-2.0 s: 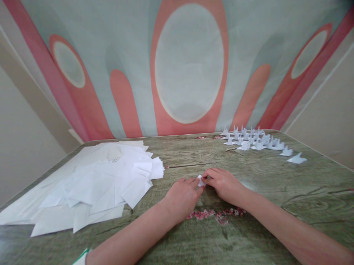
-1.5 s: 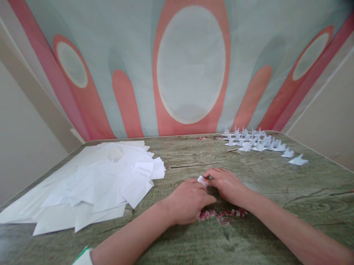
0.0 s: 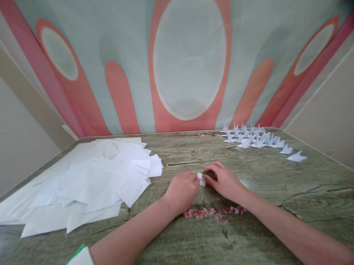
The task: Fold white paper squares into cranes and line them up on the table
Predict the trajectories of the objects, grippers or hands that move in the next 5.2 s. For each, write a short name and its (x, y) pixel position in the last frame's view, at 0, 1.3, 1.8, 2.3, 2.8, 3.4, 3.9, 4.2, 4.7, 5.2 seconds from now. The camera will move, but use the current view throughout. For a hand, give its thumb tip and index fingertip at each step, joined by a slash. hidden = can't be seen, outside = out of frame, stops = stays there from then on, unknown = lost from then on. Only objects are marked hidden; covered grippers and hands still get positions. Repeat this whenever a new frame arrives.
left hand: (195, 187)/(200, 184) (200, 179)/(199, 171) (198, 179)/(203, 176) stops
right hand: (205, 176)/(205, 174) (207, 176)/(202, 175) (202, 183)/(197, 183) (209, 173)/(208, 174) (207, 174)/(207, 177) (208, 175)/(208, 177) (208, 175)/(207, 176) (207, 175)/(206, 176) (204, 178)/(201, 176) (205, 179)/(200, 179)

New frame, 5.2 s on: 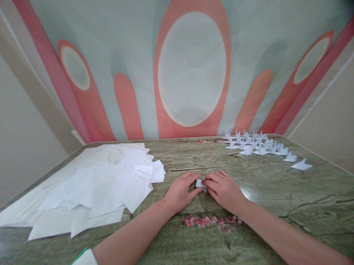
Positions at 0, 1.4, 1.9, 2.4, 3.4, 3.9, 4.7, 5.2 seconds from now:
left hand: (202, 190)/(204, 178) (198, 186)/(204, 180) (199, 186)/(205, 180) (198, 186)/(206, 180) (200, 186)/(204, 177) (200, 183)/(203, 178) (201, 186)/(206, 181) (200, 188)/(205, 180)
right hand: (207, 186)/(203, 186) (205, 182)/(202, 185) (203, 183)/(201, 185) stops

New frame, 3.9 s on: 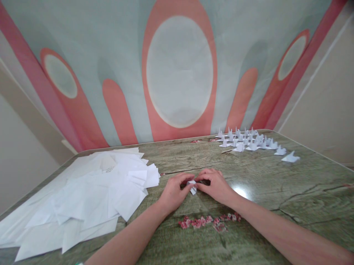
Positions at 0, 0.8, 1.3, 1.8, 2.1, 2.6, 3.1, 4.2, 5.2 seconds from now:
left hand: (194, 185)/(197, 179) (195, 187)/(199, 181) (195, 189)/(199, 181) (194, 189)/(199, 184) (195, 189)/(200, 185) (194, 189)/(200, 188) (194, 190)/(197, 190) (200, 211)/(199, 195) (192, 190)/(196, 185)
right hand: (195, 185)/(194, 184) (197, 185)/(194, 184) (197, 185)/(195, 185) (199, 186)/(196, 186) stops

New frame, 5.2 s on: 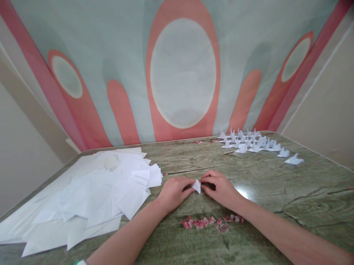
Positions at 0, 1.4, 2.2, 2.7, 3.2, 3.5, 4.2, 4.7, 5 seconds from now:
left hand: (194, 190)/(199, 186) (191, 183)/(190, 184) (191, 181)/(193, 185) (192, 181)/(193, 184) (194, 187)/(197, 185) (192, 185)/(194, 185) (194, 183)/(193, 184) (197, 184)/(195, 181) (198, 184)/(196, 180)
right hand: (204, 186)/(199, 184) (200, 181)/(198, 182) stops

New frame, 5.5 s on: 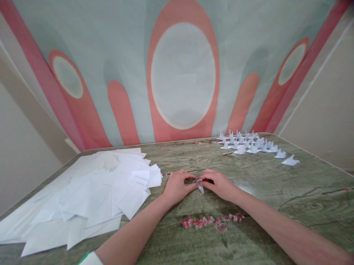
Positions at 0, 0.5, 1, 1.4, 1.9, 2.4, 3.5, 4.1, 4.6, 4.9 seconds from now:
left hand: (199, 185)/(197, 180) (198, 186)/(197, 181) (198, 185)/(199, 177) (199, 183)/(200, 178) (198, 182)/(200, 178) (198, 182)/(198, 185) stops
right hand: (200, 183)/(199, 186) (200, 183)/(199, 184) (199, 186)/(200, 184) (201, 182)/(201, 183) (202, 181)/(200, 183) (204, 183)/(200, 185) (203, 186)/(200, 185) (203, 186)/(203, 188) (206, 188)/(202, 188) (211, 186)/(199, 183)

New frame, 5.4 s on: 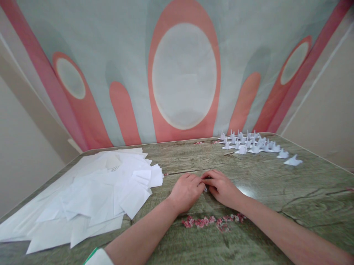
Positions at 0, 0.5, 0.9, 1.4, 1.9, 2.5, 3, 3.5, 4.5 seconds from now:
left hand: (203, 189)/(203, 189) (203, 190)/(203, 190) (204, 191)/(204, 191) (204, 190)/(204, 190) (205, 192)/(204, 191) (203, 192)/(202, 186) (198, 193)/(203, 188) (203, 202)/(205, 192) (206, 211)/(211, 200)

